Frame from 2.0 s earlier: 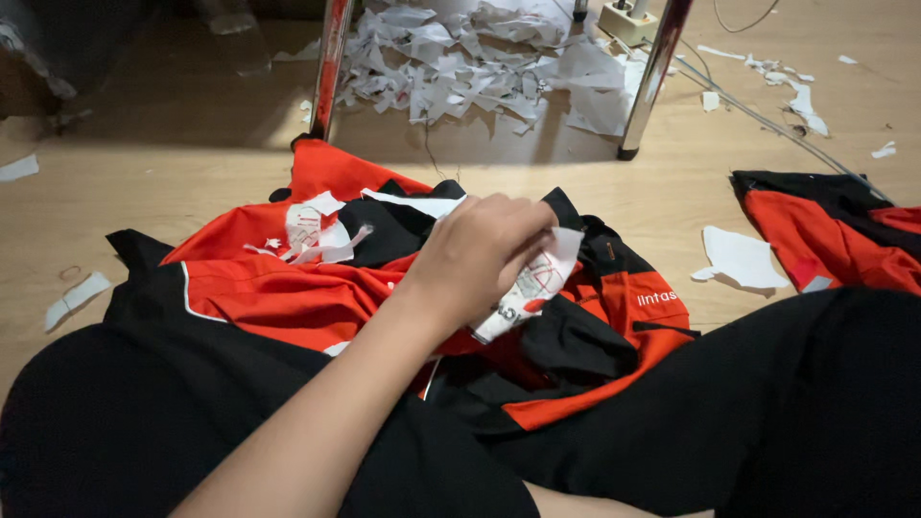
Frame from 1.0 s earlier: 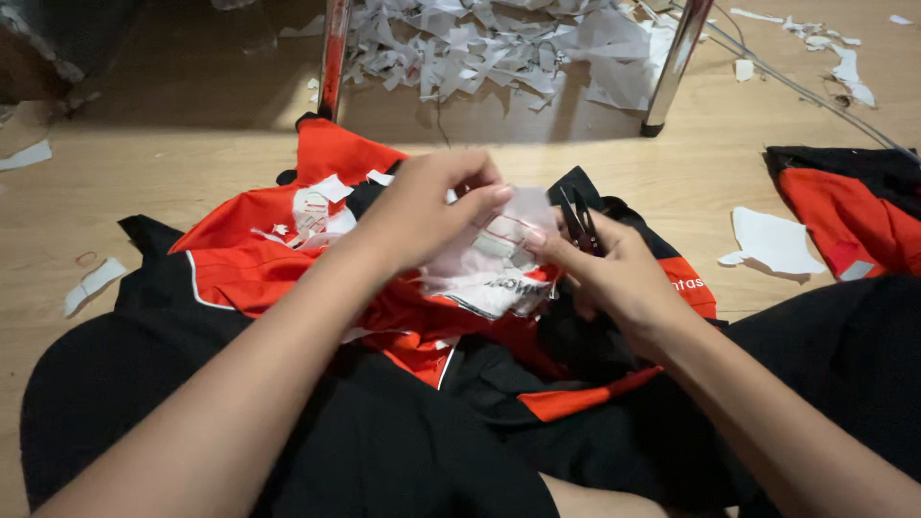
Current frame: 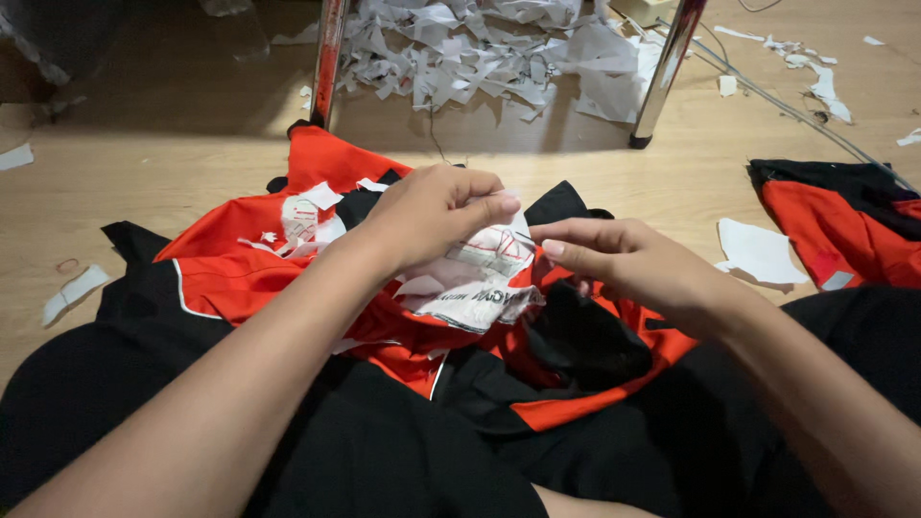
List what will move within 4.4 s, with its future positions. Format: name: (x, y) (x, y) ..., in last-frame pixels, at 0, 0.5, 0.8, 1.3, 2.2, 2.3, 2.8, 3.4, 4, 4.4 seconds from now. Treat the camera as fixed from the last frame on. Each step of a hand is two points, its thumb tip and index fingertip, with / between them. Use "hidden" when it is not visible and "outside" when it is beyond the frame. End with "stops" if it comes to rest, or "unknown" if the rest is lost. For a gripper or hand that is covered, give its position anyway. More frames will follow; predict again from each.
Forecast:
black thread snips: (532, 242) (526, 238) (518, 235) (528, 239) (505, 229) (504, 226) (482, 219) (478, 214) (468, 217) (512, 209)
large white backing paper piece: (453, 262) (450, 263) (443, 265) (447, 268) (423, 258) (422, 255) (402, 240) (395, 242) (393, 252) (418, 233)
small white backing paper scrap: hidden hidden hidden hidden (497, 208) (494, 206) (487, 197) (491, 188) (498, 181) hidden
left hand: (513, 204)/(499, 227) (518, 197)/(506, 209) (511, 192)/(498, 206) (515, 189)/(501, 204) (502, 180)/(497, 199) (501, 173)/(494, 196) (506, 173)/(498, 194) (499, 163)/(489, 186) (512, 154)/(504, 177) (381, 163)/(384, 165)
right hand: (540, 250)/(519, 240) (535, 250)/(511, 242) (527, 241)/(500, 244) (539, 251)/(518, 252) (514, 235)/(497, 249) (515, 233)/(503, 251) (488, 233)/(499, 255) (482, 229)/(502, 254) (474, 228)/(476, 238) (458, 236)/(469, 236)

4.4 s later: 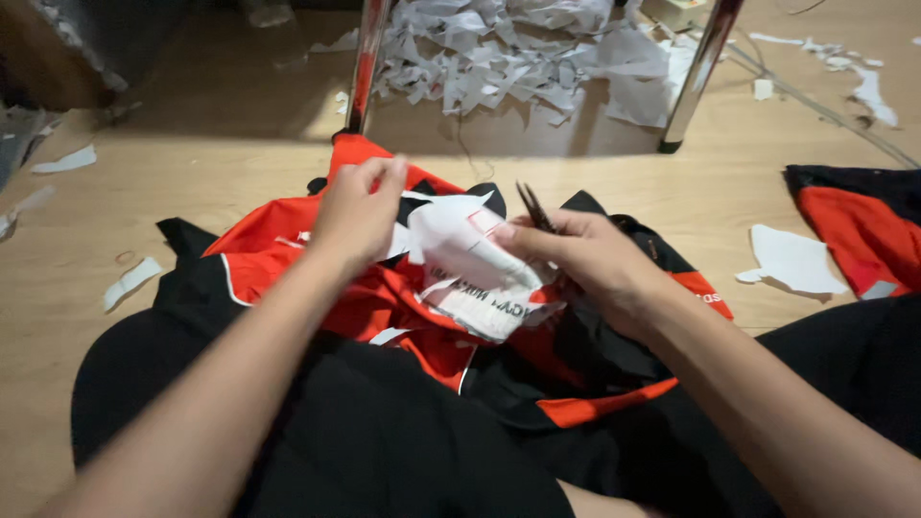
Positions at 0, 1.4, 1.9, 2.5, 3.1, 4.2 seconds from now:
red and black embroidered shirt: (453, 305) (512, 285) (471, 282) (455, 284) (452, 296) (451, 295)
black thread snips: (537, 213) (655, 255) (636, 259) (651, 217) (621, 247) (610, 250)
large white backing paper piece: (446, 235) (576, 261) (566, 271) (553, 259) (547, 247) (536, 246)
left hand: (411, 168)/(413, 169) (569, 257)/(554, 264) (565, 254)/(568, 249) (560, 239)/(561, 238) (543, 209)/(552, 233) (527, 205)/(550, 212)
right hand: (485, 238)/(494, 238) (598, 265)/(611, 277) (571, 267)/(568, 266) (639, 188)/(601, 212) (629, 249)/(591, 256) (618, 255)/(598, 268)

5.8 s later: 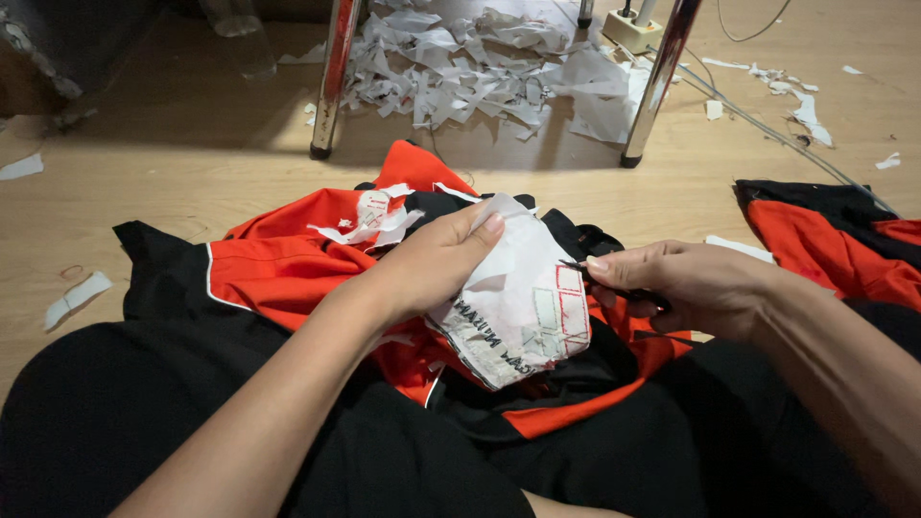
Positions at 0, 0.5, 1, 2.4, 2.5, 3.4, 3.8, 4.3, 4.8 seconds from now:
black thread snips: (581, 268) (578, 262) (561, 249) (592, 230) (586, 234) (561, 232) (562, 245) (548, 245) (535, 246)
large white backing paper piece: (509, 256) (506, 252) (502, 238) (498, 242) (496, 247) (498, 252) (485, 272) stops
left hand: (502, 223)/(513, 246) (498, 218)/(519, 234) (533, 259)/(492, 244) (544, 265)/(530, 251) (539, 276)/(515, 270) (535, 250)/(532, 248) (522, 232)/(516, 245) (526, 231)/(504, 237) (527, 229)/(507, 235)
right hand: (588, 271)/(601, 288) (583, 263)/(601, 289) (574, 262)/(543, 246) (557, 262)/(540, 251) (558, 262)/(549, 254) (578, 241)/(552, 232) (582, 261)/(558, 242) (560, 253)/(544, 242) (542, 256)/(523, 243)

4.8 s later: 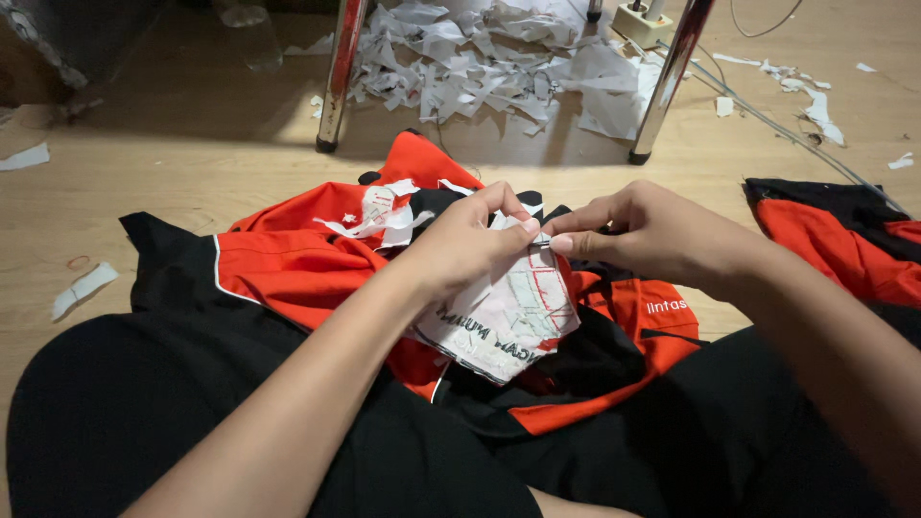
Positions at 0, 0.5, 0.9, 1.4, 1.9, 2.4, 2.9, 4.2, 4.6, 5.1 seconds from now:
black thread snips: (547, 242) (542, 241) (554, 239) (556, 234) (562, 256) (545, 246) (545, 245) (634, 219) (602, 216) (601, 231)
large white backing paper piece: (492, 266) (483, 272) (482, 275) (480, 276) (482, 271) (485, 270) (481, 272) (499, 242) (476, 196) (458, 206)
left hand: (539, 224)/(518, 230) (529, 235)/(532, 231) (531, 233)/(531, 229) (533, 222)/(519, 222) (524, 219)/(511, 234) (525, 211)/(505, 231) (532, 215)/(510, 236) (504, 210)/(511, 209) (501, 205)/(477, 222) (460, 197)/(448, 231)
right hand: (555, 251)/(534, 238) (546, 246)/(525, 231) (564, 245)/(539, 230) (570, 241)/(552, 236) (580, 259)/(555, 251) (560, 252)/(538, 250) (558, 252)/(535, 251) (597, 216)/(592, 242) (569, 220)/(563, 228) (547, 234)/(556, 247)

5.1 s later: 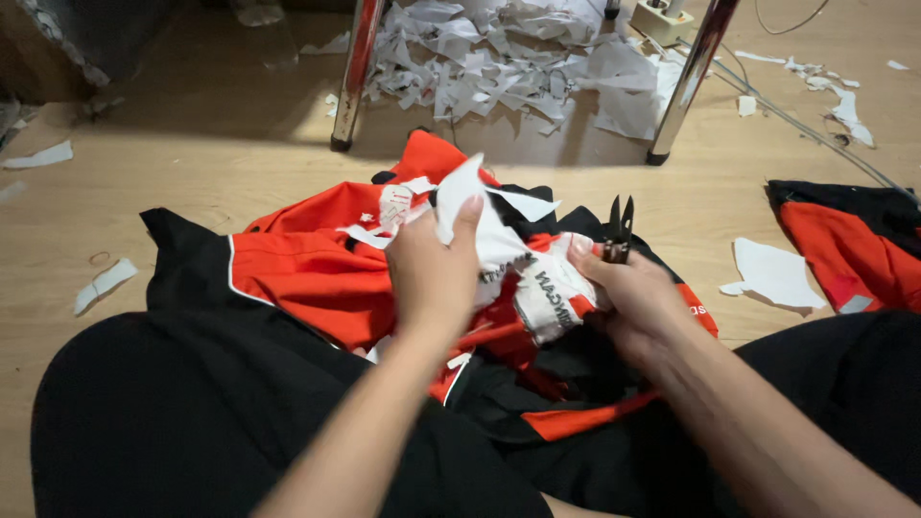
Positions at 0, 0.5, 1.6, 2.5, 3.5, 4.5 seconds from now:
black thread snips: (617, 236) (566, 234) (544, 238) hidden hidden (483, 219)
large white backing paper piece: (472, 209) (518, 183) (531, 177) (581, 203) (630, 224) (749, 311)
left hand: (474, 200)/(462, 234) (549, 168)/(526, 142) (507, 233)/(509, 214) (515, 254)/(521, 197) (505, 227)/(499, 217) (446, 192)/(435, 202)
right hand: (562, 238)/(570, 251) (568, 245)/(559, 236) (543, 246)/(535, 235) (505, 236)/(534, 275) (616, 194)/(605, 208) (480, 219)/(477, 209)

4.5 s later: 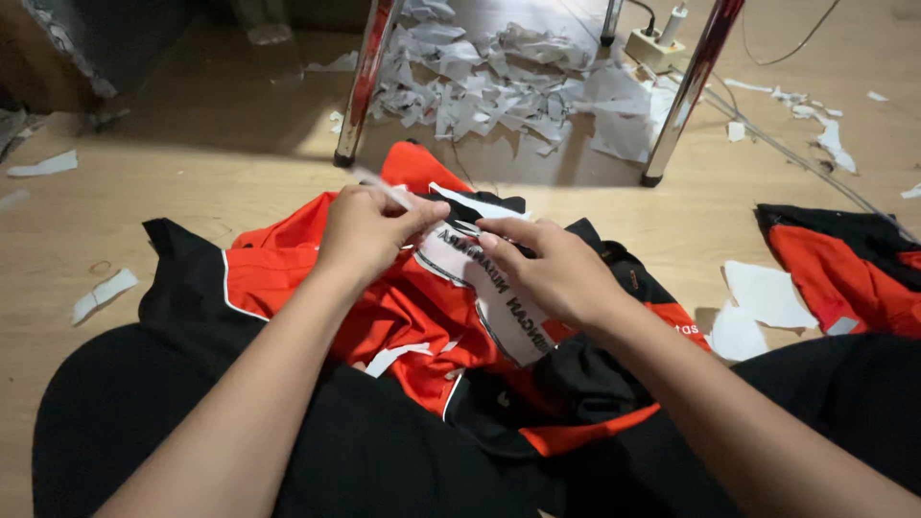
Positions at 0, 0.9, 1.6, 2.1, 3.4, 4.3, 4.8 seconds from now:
red and black embroidered shirt: (436, 311) (431, 313) (431, 314) (437, 314) (460, 308) (455, 313) (456, 316)
black thread snips: (482, 233) (462, 226) (484, 230) (539, 212) (653, 245) (644, 241) (614, 235)
thin white paper strip: (383, 189) (419, 162) (472, 177) hidden hidden hidden hidden
left hand: (447, 207)/(436, 216) (441, 243)/(427, 218) (464, 261)/(454, 197) (493, 261)/(501, 243) (575, 259)/(572, 250) (569, 285)/(560, 294) (574, 246)/(551, 273)
right hand: (480, 234)/(477, 224) (461, 229)/(453, 223) (475, 237)/(460, 231) (501, 222)/(520, 260) (577, 247)/(581, 232) (582, 265)/(593, 262) (631, 234)/(599, 244)

